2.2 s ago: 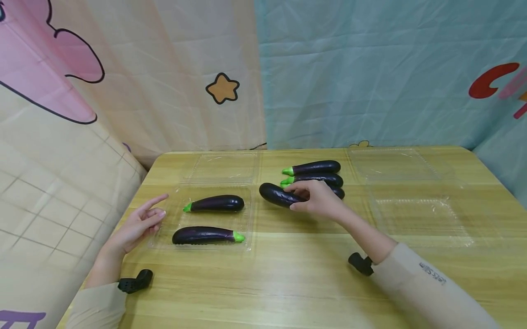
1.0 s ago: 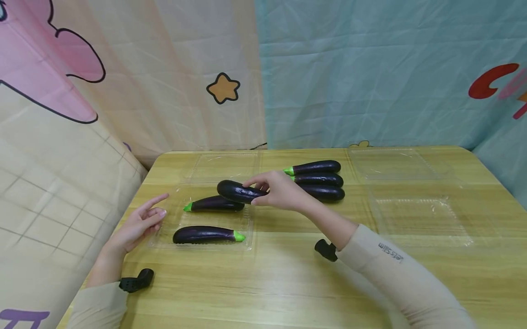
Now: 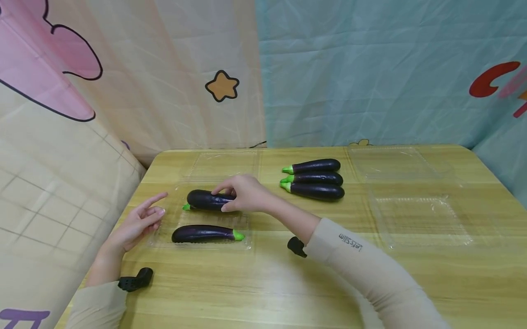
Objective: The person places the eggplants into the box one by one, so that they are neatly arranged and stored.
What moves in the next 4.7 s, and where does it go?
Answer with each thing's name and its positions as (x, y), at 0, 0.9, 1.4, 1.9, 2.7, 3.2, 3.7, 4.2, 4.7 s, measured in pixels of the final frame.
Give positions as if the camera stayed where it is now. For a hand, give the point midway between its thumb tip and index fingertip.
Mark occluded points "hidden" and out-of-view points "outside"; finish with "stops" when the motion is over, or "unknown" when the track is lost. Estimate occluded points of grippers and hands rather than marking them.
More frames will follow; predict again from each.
purple eggplant: (212, 201) (205, 213) (204, 216) (205, 217) (206, 218) stops
right hand: (213, 203) (202, 214) (200, 217) (202, 217) (205, 220) (208, 212) (221, 194) (241, 185) (247, 185)

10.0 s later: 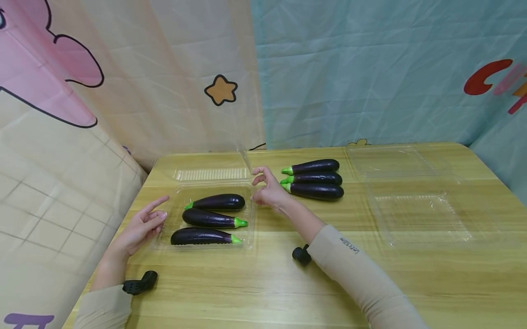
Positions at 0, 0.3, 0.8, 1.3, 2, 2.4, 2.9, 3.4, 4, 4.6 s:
clear plastic clamshell box: (207, 198) (206, 200) (204, 204) (204, 209) stops
right hand: (250, 187) (250, 187) (251, 189) (252, 192) (253, 195) (251, 194) (251, 194) (251, 200) (249, 210) (248, 217)

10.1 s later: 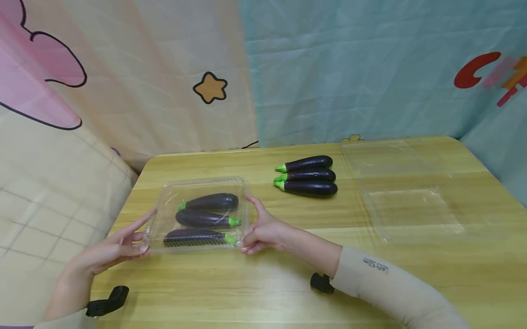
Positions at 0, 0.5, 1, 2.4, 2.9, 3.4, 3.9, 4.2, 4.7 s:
left hand: (147, 229) (146, 229) (144, 230) (135, 202) (182, 196) (214, 188) (246, 175) (267, 172) (291, 166)
right hand: (241, 220) (242, 218) (244, 217) (284, 198) (309, 188) (335, 180) (368, 176) (387, 178) (416, 172)

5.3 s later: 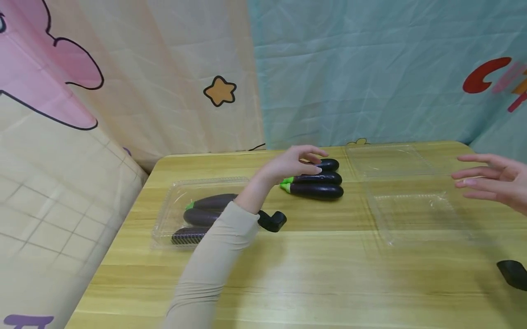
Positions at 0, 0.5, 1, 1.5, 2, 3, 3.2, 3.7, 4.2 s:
purple eggplant: (315, 190) (315, 190) (315, 190) (315, 190) (316, 191) (316, 192) (318, 193) (323, 190) (335, 187)
left hand: (324, 163) (334, 174) (329, 176) (327, 181) (321, 185) (321, 192) (321, 194) (325, 193) (334, 190)
right hand: (462, 167) (498, 165) (511, 181) (497, 194) (487, 198) (481, 202) stops

